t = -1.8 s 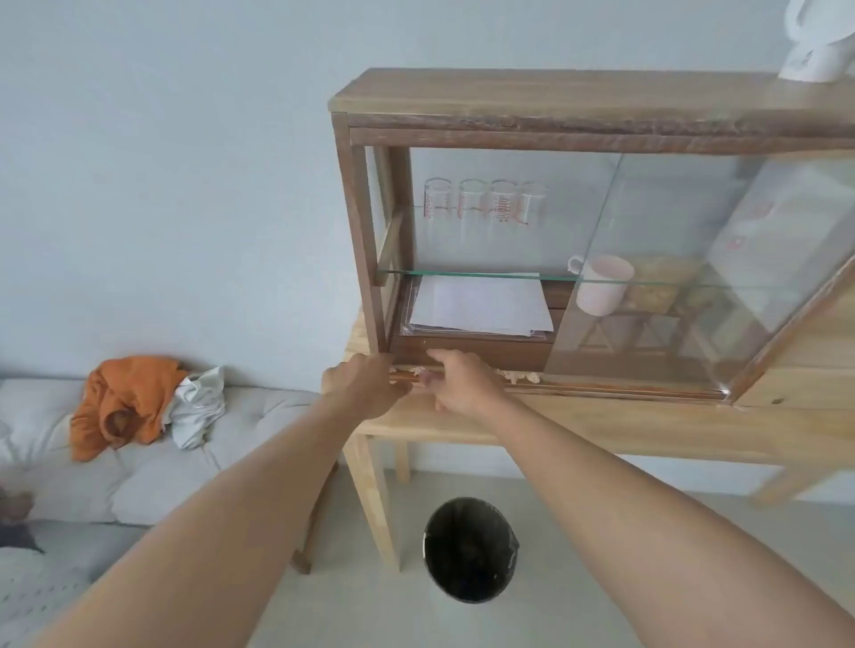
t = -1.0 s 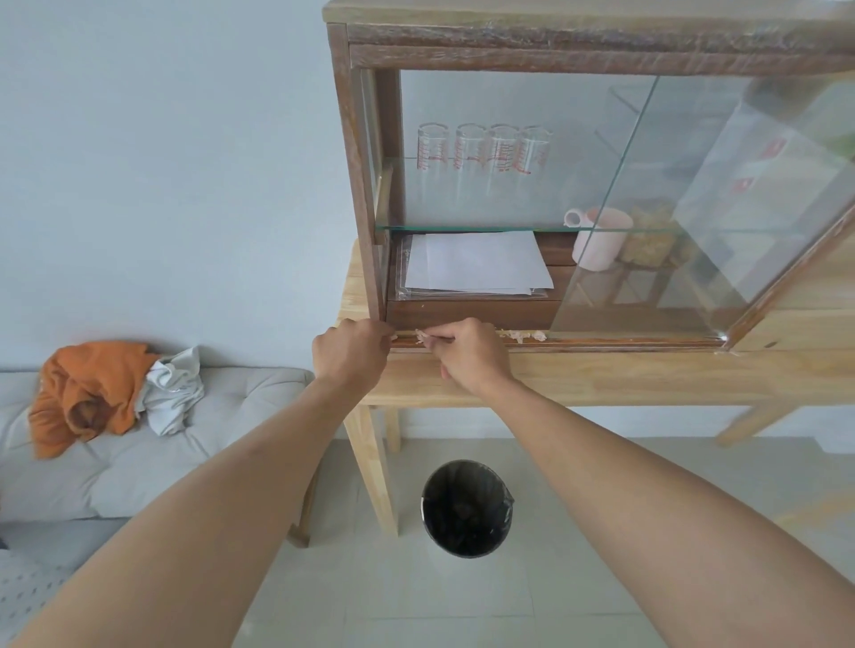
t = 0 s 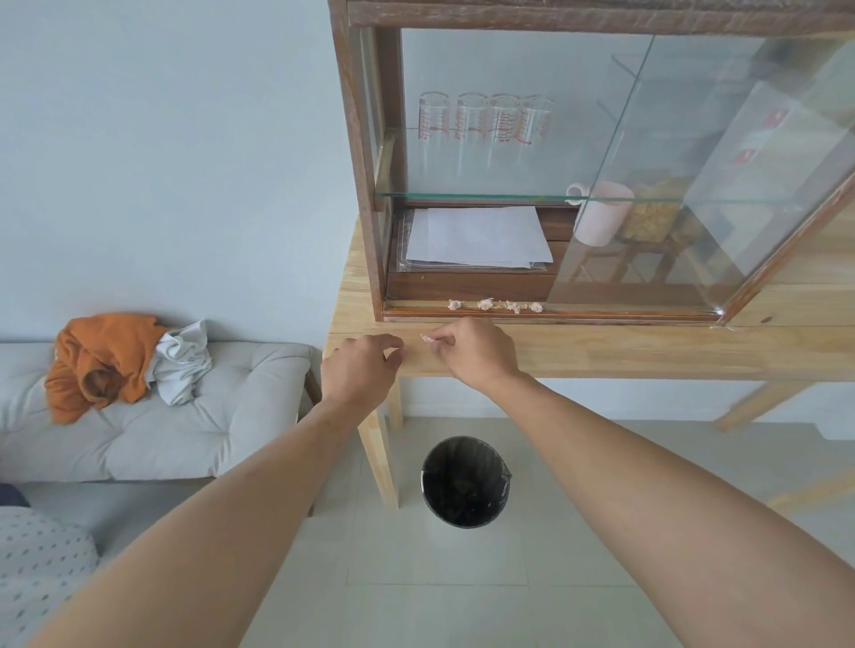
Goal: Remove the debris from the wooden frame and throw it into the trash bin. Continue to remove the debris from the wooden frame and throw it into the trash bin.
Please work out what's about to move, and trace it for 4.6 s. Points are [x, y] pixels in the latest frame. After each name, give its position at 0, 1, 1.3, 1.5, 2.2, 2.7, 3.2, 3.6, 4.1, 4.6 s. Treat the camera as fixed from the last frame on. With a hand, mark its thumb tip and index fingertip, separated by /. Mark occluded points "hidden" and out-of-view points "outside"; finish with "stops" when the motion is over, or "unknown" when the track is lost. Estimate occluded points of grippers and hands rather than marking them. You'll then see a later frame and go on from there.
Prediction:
small crumpled paper scrap: [390, 351] [463, 425] [468, 443] [468, 437] hidden hidden hidden hidden hidden hidden
small crumpled paper scrap: [429, 339] [508, 429] [499, 448] [493, 440] hidden hidden hidden hidden hidden hidden
small crumpled paper scrap: [454, 305] [454, 305] [454, 305] [454, 305] [454, 305] [454, 305] [454, 305] [454, 305] [454, 306] [449, 336]
small crumpled paper scrap: [486, 303] [486, 303] [486, 303] [486, 303] [486, 303] [486, 303] [486, 303] [486, 303] [485, 304] [493, 329]
left hand: [399, 343]/[403, 340] [464, 422]/[466, 419] [462, 434]/[468, 437] [464, 431]/[467, 432] [459, 429]/[457, 418] [460, 405]/[455, 387] [459, 331]/[454, 312] [458, 299]/[453, 288] [453, 303]/[454, 299] [462, 332]/[459, 333]
right hand: [433, 336]/[428, 337] [512, 431]/[509, 430] [502, 450]/[500, 450] [495, 440]/[495, 440] [499, 439]/[502, 431] [500, 416]/[501, 406] [499, 336]/[500, 328] [487, 299]/[494, 286] [487, 300]/[484, 304] [493, 328]/[493, 336]

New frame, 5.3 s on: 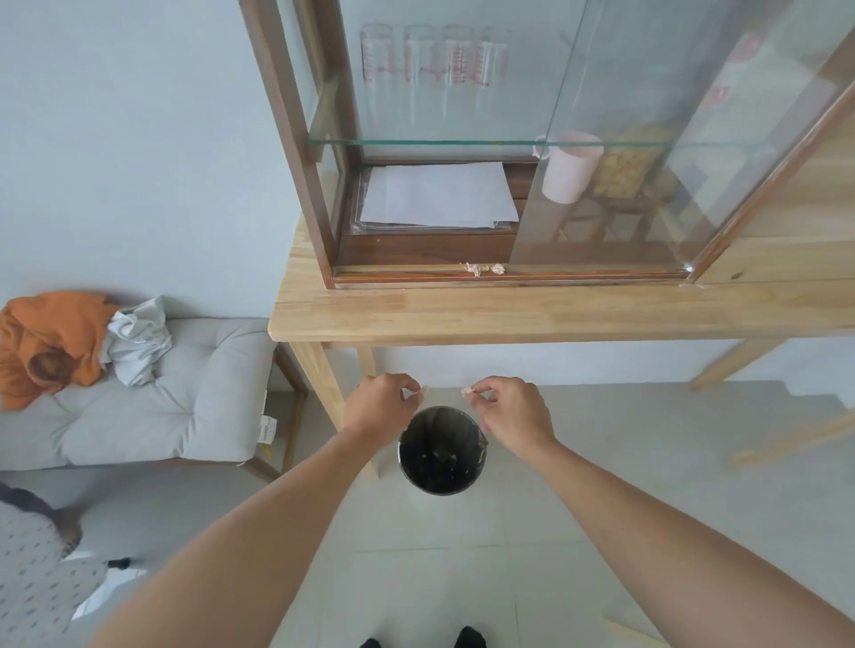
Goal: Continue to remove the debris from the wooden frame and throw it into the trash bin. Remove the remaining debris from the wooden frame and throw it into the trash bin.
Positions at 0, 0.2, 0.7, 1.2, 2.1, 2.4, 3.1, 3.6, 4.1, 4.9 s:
small crumpled paper scrap: [418, 391] [419, 409] [429, 419] hidden hidden hidden hidden hidden hidden hidden
small crumpled paper scrap: [466, 391] [473, 409] [458, 422] hidden hidden hidden hidden hidden hidden hidden
small crumpled paper scrap: [474, 269] [474, 269] [474, 269] [474, 269] [474, 269] [474, 269] [474, 271] [477, 278] [458, 362] [447, 391]
small crumpled paper scrap: [497, 269] [497, 269] [497, 269] [497, 269] [497, 269] [497, 269] [502, 271] [515, 302] [493, 375] [470, 385]
left hand: [419, 383]/[418, 386] [417, 401]/[421, 404] [426, 409]/[424, 396] [417, 401]/[414, 385] [454, 284]/[449, 263] [474, 266]/[466, 249] [466, 268]/[468, 264] [470, 273]/[471, 274] [455, 356]/[454, 355] [442, 384]/[444, 388]
right hand: [467, 389]/[469, 400] [475, 404]/[476, 416] [467, 410]/[472, 405] [481, 397]/[488, 386] [492, 273]/[495, 260] [494, 269]/[496, 252] [505, 269]/[503, 274] [518, 302]/[514, 305] [494, 375]/[492, 379] [473, 381]/[472, 386]

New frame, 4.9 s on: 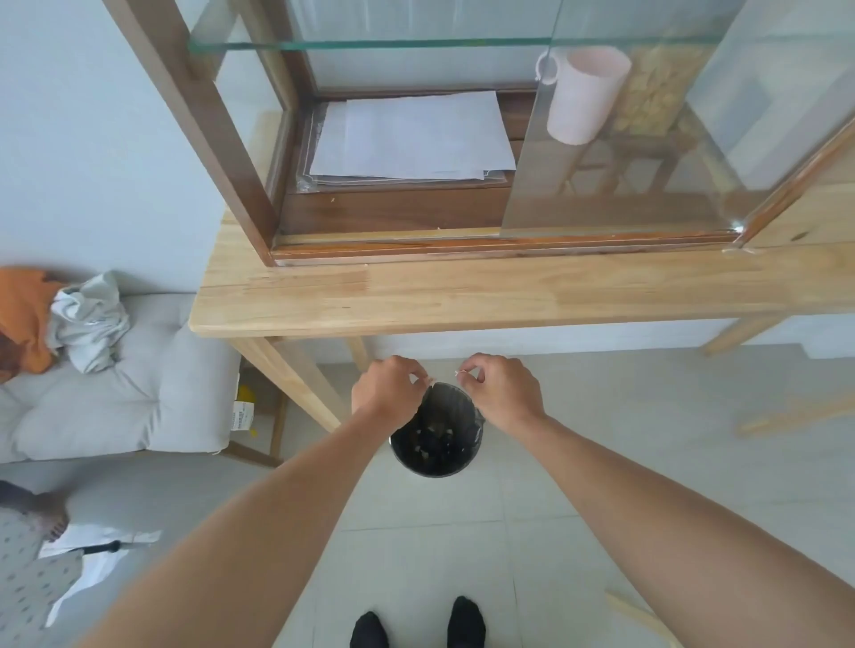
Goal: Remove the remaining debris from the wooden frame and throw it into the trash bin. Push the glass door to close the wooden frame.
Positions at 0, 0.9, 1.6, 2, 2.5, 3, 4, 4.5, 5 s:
sliding glass door: [675, 73] [675, 73] [675, 73] [675, 73] [701, 75] [696, 82] [588, 83] [534, 82] [494, 81]
left hand: [425, 375]/[427, 378] [420, 384]/[416, 374] [406, 368]/[394, 334] [278, 247]/[230, 183] [305, 211]/[135, 71] [292, 219]/[128, 71] [297, 218]/[138, 74] [299, 220]/[138, 77] [290, 216]/[119, 59]
right hand: [461, 370]/[460, 376] [470, 381]/[471, 377] [481, 360]/[485, 341] [503, 218]/[511, 191] [609, 117]/outside [617, 115]/outside [497, 114]/outside [440, 117]/outside [393, 116]/outside

